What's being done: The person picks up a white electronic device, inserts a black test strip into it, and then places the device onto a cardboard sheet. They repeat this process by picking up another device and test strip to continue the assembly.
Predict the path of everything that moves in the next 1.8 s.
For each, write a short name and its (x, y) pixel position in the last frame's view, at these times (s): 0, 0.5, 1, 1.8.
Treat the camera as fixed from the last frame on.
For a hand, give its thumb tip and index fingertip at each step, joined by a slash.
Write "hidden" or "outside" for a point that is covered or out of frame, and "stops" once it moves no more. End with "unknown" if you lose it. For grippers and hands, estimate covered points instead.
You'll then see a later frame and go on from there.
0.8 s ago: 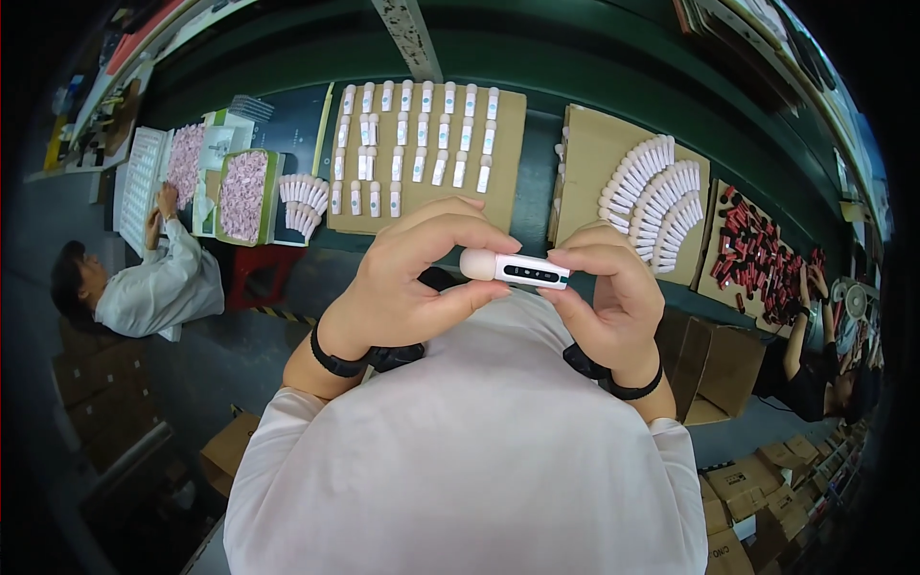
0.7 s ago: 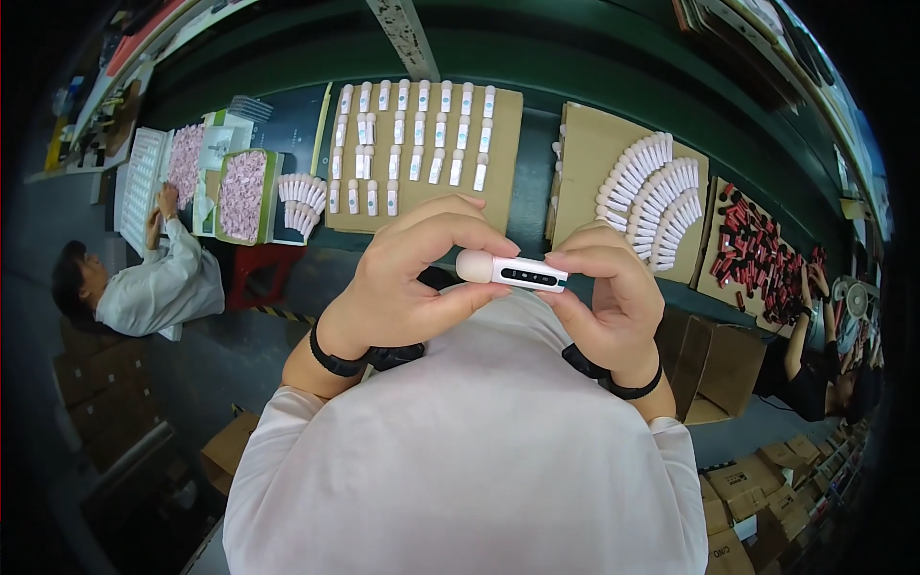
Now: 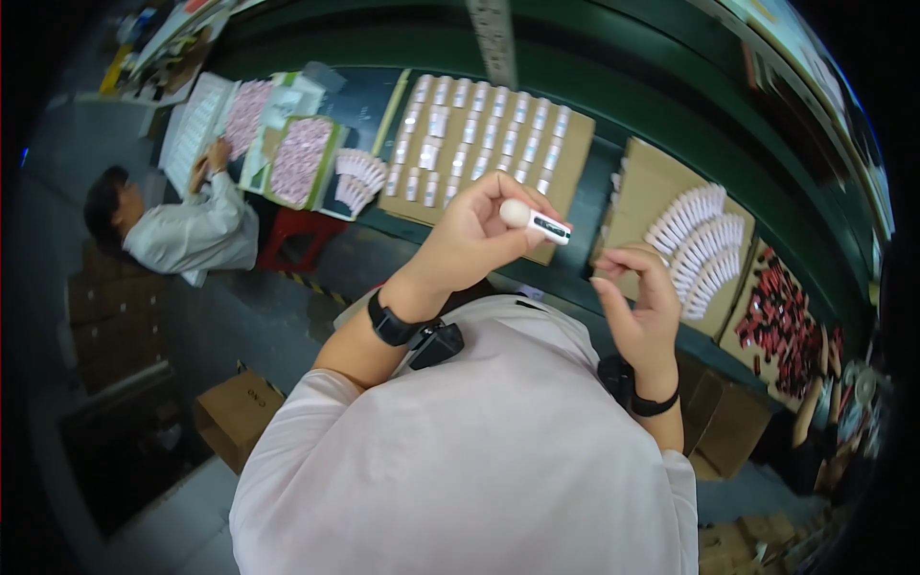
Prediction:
white wand-shaped device with black panel: (536, 223) (364, 220) hidden hidden
left hand: (545, 239)/(545, 206) (365, 228)/(360, 217) (371, 212)/(363, 184) (387, 194)/(371, 172)
right hand: (591, 287)/(602, 262) (579, 258)/(579, 250) (578, 270)/(582, 268) (654, 271)/(658, 266)

